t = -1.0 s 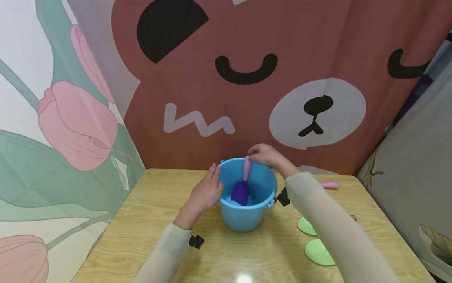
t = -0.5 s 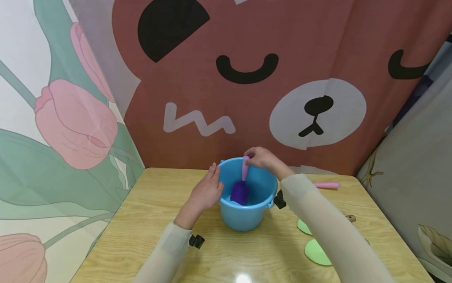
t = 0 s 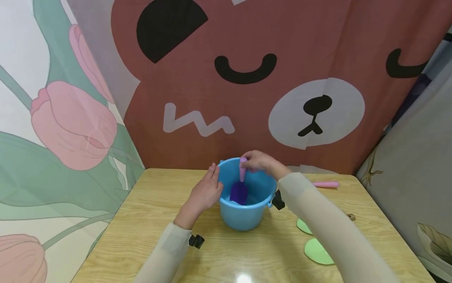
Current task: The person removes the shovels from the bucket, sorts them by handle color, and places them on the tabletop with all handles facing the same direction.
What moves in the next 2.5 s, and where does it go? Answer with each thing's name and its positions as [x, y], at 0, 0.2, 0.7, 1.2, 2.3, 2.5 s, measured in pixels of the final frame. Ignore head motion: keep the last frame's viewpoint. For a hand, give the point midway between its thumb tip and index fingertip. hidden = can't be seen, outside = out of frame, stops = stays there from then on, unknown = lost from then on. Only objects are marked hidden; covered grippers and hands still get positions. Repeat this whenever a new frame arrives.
purple shovel with pink handle: [241, 183] [240, 185] [238, 182] [241, 173] [248, 159] [249, 158]
right hand: [242, 165] [239, 172] [238, 168] [241, 152] [255, 133] [256, 132]

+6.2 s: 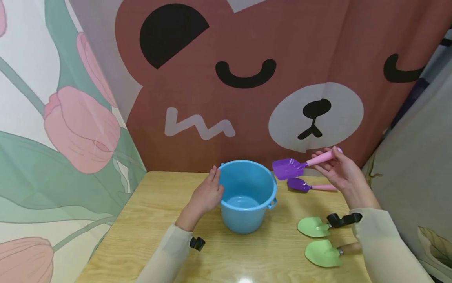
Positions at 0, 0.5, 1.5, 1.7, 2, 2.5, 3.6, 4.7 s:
purple shovel with pink handle: [303, 165] [313, 175] [319, 191] [319, 192] [319, 194] [318, 197] [320, 201] [316, 201]
right hand: [334, 147] [340, 159] [347, 176] [346, 178] [346, 181] [347, 185] [346, 188] [344, 189]

